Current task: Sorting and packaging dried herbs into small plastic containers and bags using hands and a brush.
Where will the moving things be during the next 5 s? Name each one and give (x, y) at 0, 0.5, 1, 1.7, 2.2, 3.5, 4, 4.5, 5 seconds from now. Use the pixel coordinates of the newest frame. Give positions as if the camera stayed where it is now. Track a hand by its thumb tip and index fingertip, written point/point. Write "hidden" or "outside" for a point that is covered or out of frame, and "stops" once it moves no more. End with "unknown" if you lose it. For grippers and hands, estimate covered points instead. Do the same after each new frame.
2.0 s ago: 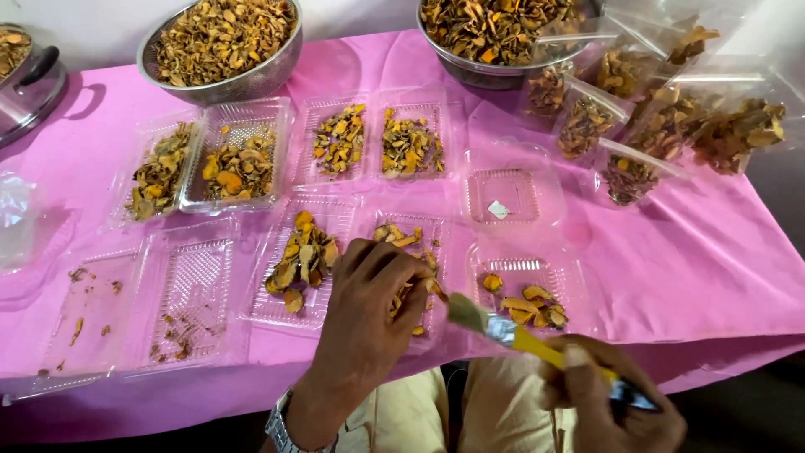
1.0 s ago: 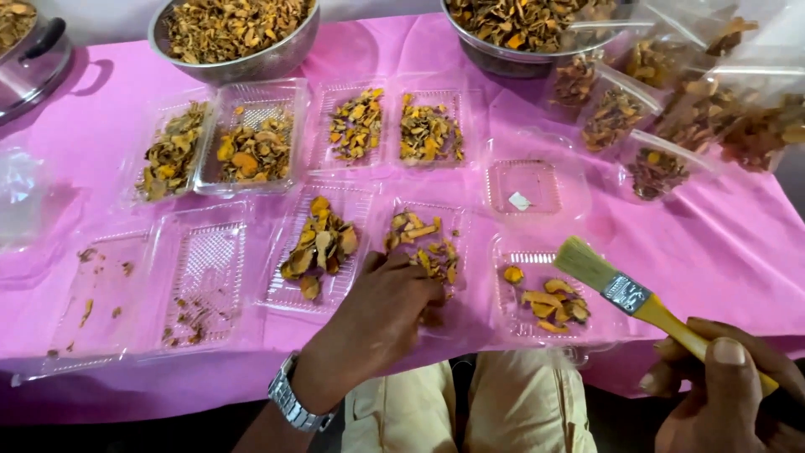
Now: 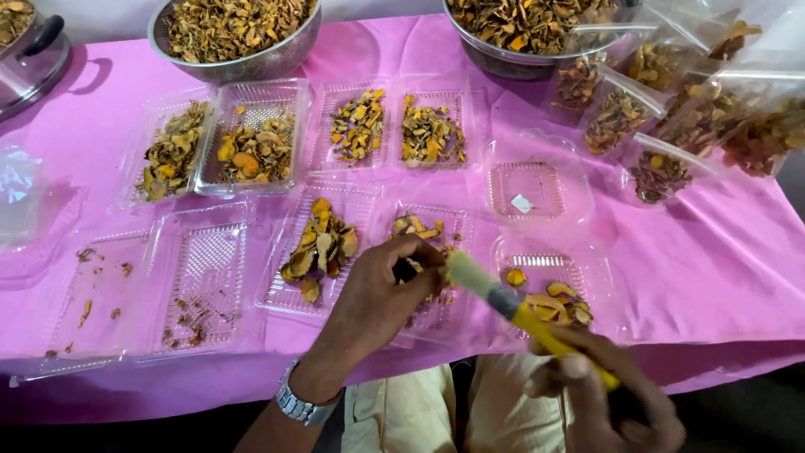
yellow-handled paintbrush: (535, 327) (559, 327) (725, 325) (626, 315) (501, 333) (569, 330) (685, 320) (618, 314) (607, 315)
dried herb slice: (443, 269) (463, 269) hidden hidden hidden hidden hidden hidden hidden
dried herb slice: hidden hidden hidden hidden (418, 272) (468, 271) hidden hidden hidden
left hand: (444, 274)/(448, 274) (466, 274)/(463, 277) (497, 278)/(502, 277) (396, 297)/(409, 268) (412, 286)/(418, 268) (471, 270)/(476, 262) (439, 267)/(451, 255) (402, 294)/(412, 287) (407, 312)/(424, 299)
right hand: (567, 352)/(553, 332) (602, 351)/(582, 333) outside/(766, 341) (685, 337)/(664, 319) (524, 366)/(512, 332) (619, 345)/(595, 328) (741, 343)/(711, 329) (663, 330)/(645, 317) (645, 330)/(632, 319)

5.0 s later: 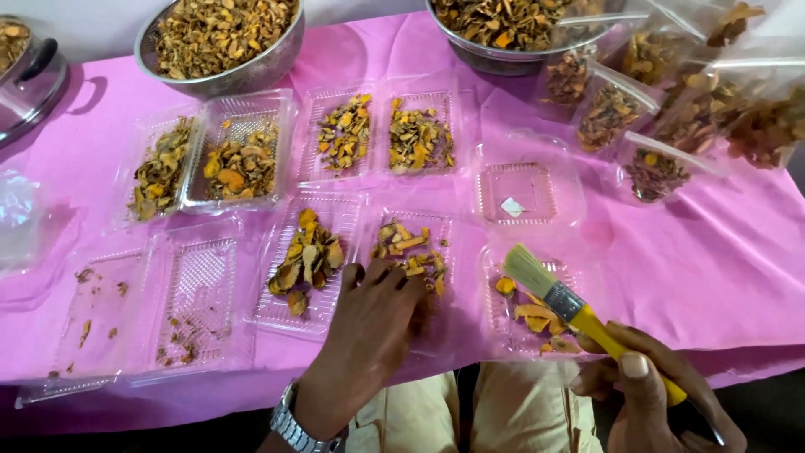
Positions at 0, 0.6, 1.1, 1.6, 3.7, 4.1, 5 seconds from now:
yellow-handled paintbrush: (591, 325) (574, 338) (476, 341) (564, 333) (650, 366) (674, 362) (466, 343)
thin dried herb slice: hidden hidden (397, 286) (460, 281) hidden hidden hidden
left hand: (395, 320)/(413, 306) (401, 319)/(414, 311) (397, 296)/(403, 289) (449, 286)/(444, 285) (514, 311)/(517, 290) (411, 273)/(426, 256) (403, 298)/(416, 276)
right hand: (630, 342)/(619, 328) (610, 358)/(595, 337) (515, 356)/(503, 337) (610, 349)/(586, 341) (714, 395)/(666, 374) (749, 395)/(704, 372) (505, 364)/(492, 340)

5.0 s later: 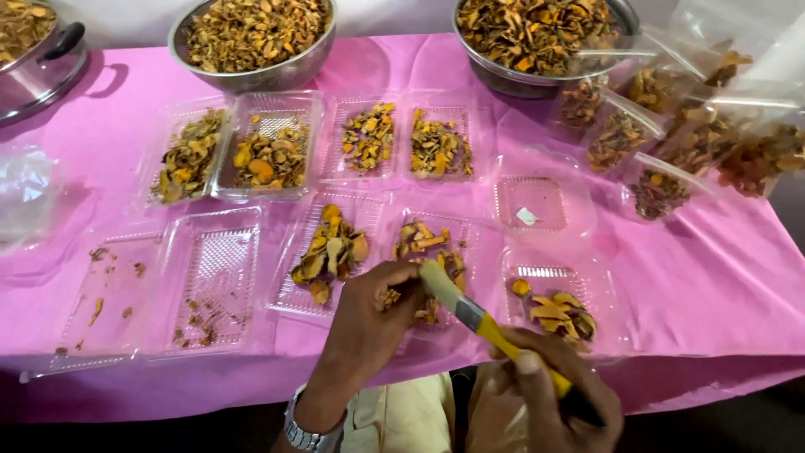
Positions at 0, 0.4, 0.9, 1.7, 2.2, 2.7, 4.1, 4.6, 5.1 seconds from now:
yellow-handled paintbrush: (494, 333) (574, 338) (671, 353) (543, 322) (482, 311) (528, 322) (596, 332) (524, 320) (531, 343)
dried herb slice: (419, 268) (456, 269) hidden hidden hidden hidden hidden hidden hidden
dried herb slice: hidden hidden hidden hidden (415, 256) (446, 262) hidden hidden hidden
dried herb slice: hidden hidden hidden hidden hidden hidden hidden (440, 262) (461, 260)
left hand: (428, 293)/(440, 273) (459, 284)/(465, 265) (442, 248)/(450, 242) (427, 260)/(417, 258) (419, 265)/(417, 271) (453, 273)/(450, 272) (422, 288)/(445, 271) (437, 272)/(440, 261) (459, 267)/(467, 257)
right hand: (534, 352)/(518, 332) (624, 344)/(595, 338) (736, 374)/(695, 357) (580, 340)/(558, 322) (517, 331)/(500, 314) (578, 331)/(553, 324) (645, 352)/(623, 336) (554, 346)/(544, 321) (574, 356)/(548, 338)

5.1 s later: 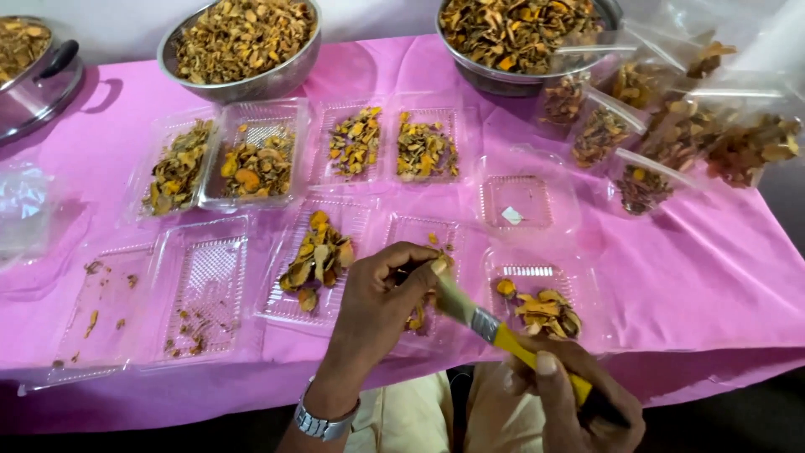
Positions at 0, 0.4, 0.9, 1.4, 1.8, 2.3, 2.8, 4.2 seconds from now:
yellow-handled paintbrush: (512, 344) (670, 347) (634, 329) (523, 337) (533, 333) (715, 350) (603, 317) (482, 355)
left hand: (441, 269)/(451, 259) (535, 299)/(535, 298) (373, 279)/(402, 252) (434, 292)/(442, 263) (446, 303)/(449, 272) (501, 310)/(514, 285) (396, 318)/(418, 285) (413, 283)/(426, 269)
right hand: (553, 356)/(530, 338) (728, 379)/(696, 350) (689, 353)/(661, 331) (562, 363)/(544, 337) (562, 356)/(545, 334) (776, 378)/(738, 353) (649, 337)/(632, 321) (520, 370)/(498, 355)

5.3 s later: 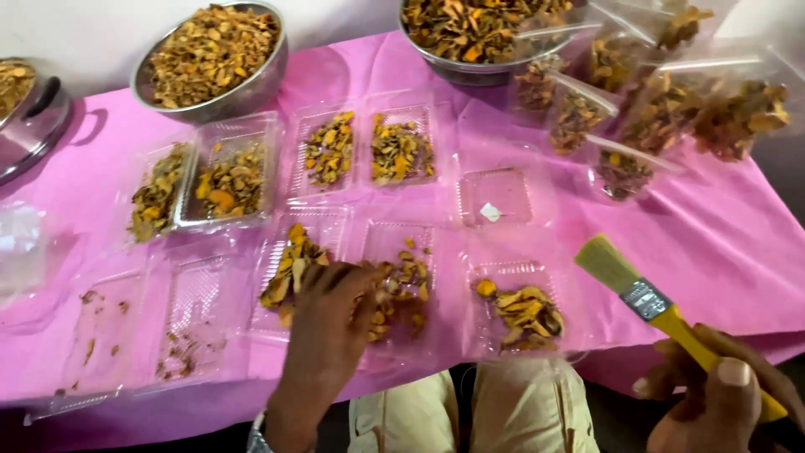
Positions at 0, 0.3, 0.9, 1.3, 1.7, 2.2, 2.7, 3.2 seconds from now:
yellow-handled paintbrush: (674, 325) (626, 331) (589, 325) (568, 333) (494, 343) (469, 340) (445, 336) (448, 331)
left hand: (373, 294)/(382, 271) (379, 302)/(388, 272) (353, 327)/(381, 304) (377, 290)/(396, 271) (392, 295)/(409, 269) (387, 300)/(405, 273) (378, 286)/(402, 270) (384, 287)/(408, 274)
right hand: (736, 355)/(703, 331) (678, 357)/(655, 336) (634, 348)/(620, 327) (612, 352)/(590, 336) (522, 376)/(498, 354) (492, 369)/(478, 343) (467, 355)/(458, 333) (473, 356)/(467, 330)

